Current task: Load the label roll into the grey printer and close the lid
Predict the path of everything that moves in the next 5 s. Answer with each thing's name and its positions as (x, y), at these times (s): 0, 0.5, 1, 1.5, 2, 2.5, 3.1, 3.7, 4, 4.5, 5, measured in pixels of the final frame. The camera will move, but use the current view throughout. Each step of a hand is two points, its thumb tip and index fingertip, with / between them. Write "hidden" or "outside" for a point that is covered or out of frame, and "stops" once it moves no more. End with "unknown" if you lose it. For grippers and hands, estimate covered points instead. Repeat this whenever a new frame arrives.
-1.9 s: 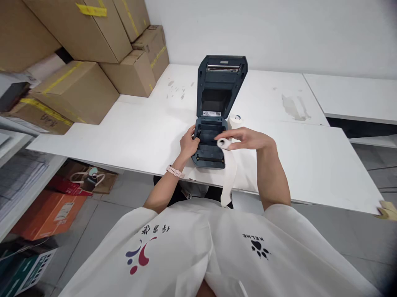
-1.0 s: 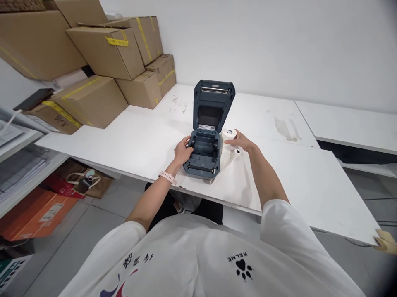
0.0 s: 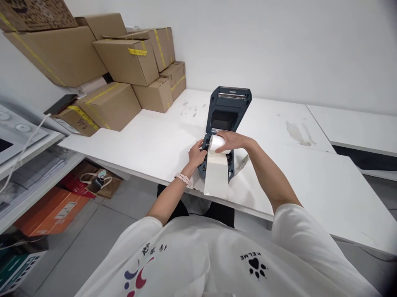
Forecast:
grey label printer: (221, 132) (221, 135) (221, 138) (221, 138) (221, 148) (220, 151) (221, 150) (220, 149) (220, 150) (220, 152) (221, 149)
left hand: (205, 153)/(205, 139) (205, 153)/(205, 139) (210, 153)/(202, 143) (212, 161)/(204, 149) (192, 155)/(193, 149) (208, 158)/(200, 150) (215, 180)/(210, 194) (215, 182)/(209, 195) (195, 165)/(198, 175) (200, 164)/(200, 153) (198, 151)/(200, 138)
right hand: (215, 152)/(215, 141) (216, 151)/(212, 141) (212, 185)/(207, 173) (269, 77)/(251, 81) (229, 159)/(222, 155) (227, 171)/(220, 159) (226, 172)/(219, 159) (220, 167)/(217, 158) (219, 165)/(218, 160) (234, 174)/(238, 160) (247, 162)/(249, 145)

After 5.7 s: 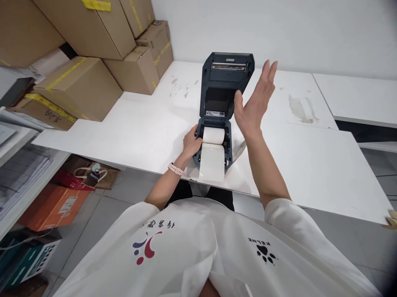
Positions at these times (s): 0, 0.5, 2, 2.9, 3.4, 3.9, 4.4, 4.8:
large white label roll: (213, 135) (212, 134) (242, 118) stops
small white label roll: hidden hidden (255, 131) (212, 138) stops
left hand: (200, 140)/(202, 123) (199, 140)/(200, 124) (200, 141)/(200, 124) (203, 139)/(200, 124) (206, 136)/(200, 124) (205, 138)/(200, 124) (208, 136)/(201, 124) (209, 163)/(195, 145)
right hand: (239, 94)/(255, 63) (208, 144)/(202, 117) (251, 138)/(243, 127) (210, 163)/(203, 156) (215, 163)/(207, 160) (210, 161)/(206, 162) (209, 168)/(206, 166) (248, 109)/(252, 95)

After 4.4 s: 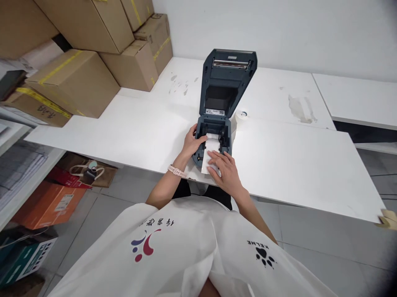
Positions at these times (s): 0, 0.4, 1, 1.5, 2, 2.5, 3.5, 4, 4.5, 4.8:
grey label printer: (215, 120) (216, 120) (215, 140) (215, 138) (216, 139) (214, 137) (217, 118) stops
small white label roll: (212, 137) (212, 137) hidden hidden hidden hidden (213, 137) (225, 143) (256, 136) (252, 134)
left hand: (208, 135)/(201, 123) (209, 163)/(194, 144) (188, 144)/(189, 135) (206, 148)/(197, 134) (213, 168)/(212, 179) (188, 158)/(192, 173) (202, 138)/(199, 124) (197, 137)/(196, 123) stops
right hand: (208, 168)/(206, 165) (249, 109)/(254, 94) (234, 136)/(219, 133) (226, 149)/(232, 132) (229, 149)/(221, 138) (212, 157)/(212, 150) (217, 124)/(211, 125) (228, 149)/(217, 140) (250, 141)/(251, 133) (249, 126)/(254, 110)

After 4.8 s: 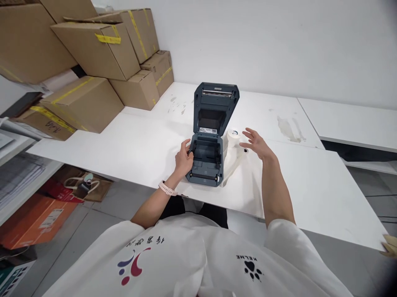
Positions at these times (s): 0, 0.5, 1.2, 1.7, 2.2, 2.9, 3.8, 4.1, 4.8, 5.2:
grey label printer: (208, 139) (208, 138) (207, 137) (207, 139) (206, 139) (204, 156) stops
large white label roll: (233, 138) (238, 135) (205, 150) stops
left hand: (191, 154)/(190, 140) (191, 154)/(191, 140) (191, 154)/(190, 140) (191, 153)/(190, 141) (199, 175)/(189, 160) (187, 151)/(181, 138) (179, 168)/(179, 161) (200, 186)/(197, 200) (183, 172)/(184, 163) (183, 171)/(186, 160)
right hand: (240, 145)/(244, 130) (232, 133)/(230, 129) (201, 155)/(198, 143) (197, 177)/(192, 165) (243, 101)/(248, 90) (215, 147)/(210, 138) (210, 155)/(215, 140) (210, 162)/(217, 144) (208, 164)/(224, 145) (227, 164)/(226, 153)

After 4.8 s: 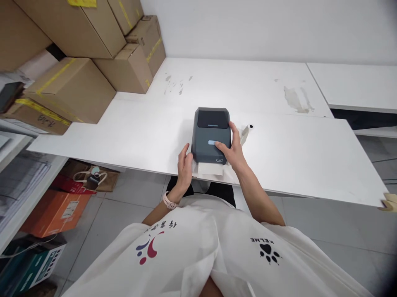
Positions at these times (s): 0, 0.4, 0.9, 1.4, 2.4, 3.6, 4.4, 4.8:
grey label printer: (212, 136) (212, 136) (213, 117) stops
large white label roll: (210, 131) (210, 131) (210, 131) (210, 131) (255, 102) hidden (238, 114) (238, 114)
small white label roll: (250, 127) (250, 127) (250, 127) (250, 127) (250, 127) (220, 116) (210, 134) (210, 134)
left hand: (189, 152)/(189, 144) (189, 152)/(190, 142) (199, 133)/(194, 117) (197, 137)/(191, 118) (197, 137)/(191, 118) (197, 138)/(191, 119) (199, 136)/(193, 120) (202, 135)/(194, 120)
right hand: (215, 143)/(229, 121) (234, 140)/(232, 130) (240, 84)/(262, 54) (234, 70)/(258, 37) (248, 110)/(251, 89) (217, 124)/(211, 116) (200, 167)/(199, 151) (205, 162)/(200, 153)

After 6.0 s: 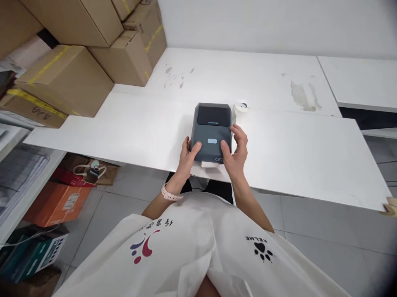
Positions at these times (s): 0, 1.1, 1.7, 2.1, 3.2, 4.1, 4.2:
grey label printer: (212, 134) (212, 133) (213, 126) (212, 112) stops
large white label roll: (241, 110) (241, 110) (241, 110) (241, 110) (241, 110) (241, 108) (253, 103)
small white label roll: (210, 131) (210, 131) (210, 131) (210, 131) (255, 129) (245, 125) hidden
left hand: (197, 142)/(188, 135) (191, 159)/(194, 171) (190, 126)/(189, 113) (203, 133)/(196, 111) (197, 135)/(196, 112) (197, 135)/(192, 112) (197, 135)/(192, 113)
right hand: (225, 142)/(228, 129) (208, 151)/(210, 142) (231, 123)/(253, 89) (237, 64)/(262, 25) (256, 132)/(256, 115) (237, 113)/(239, 101) (246, 103)/(243, 96)

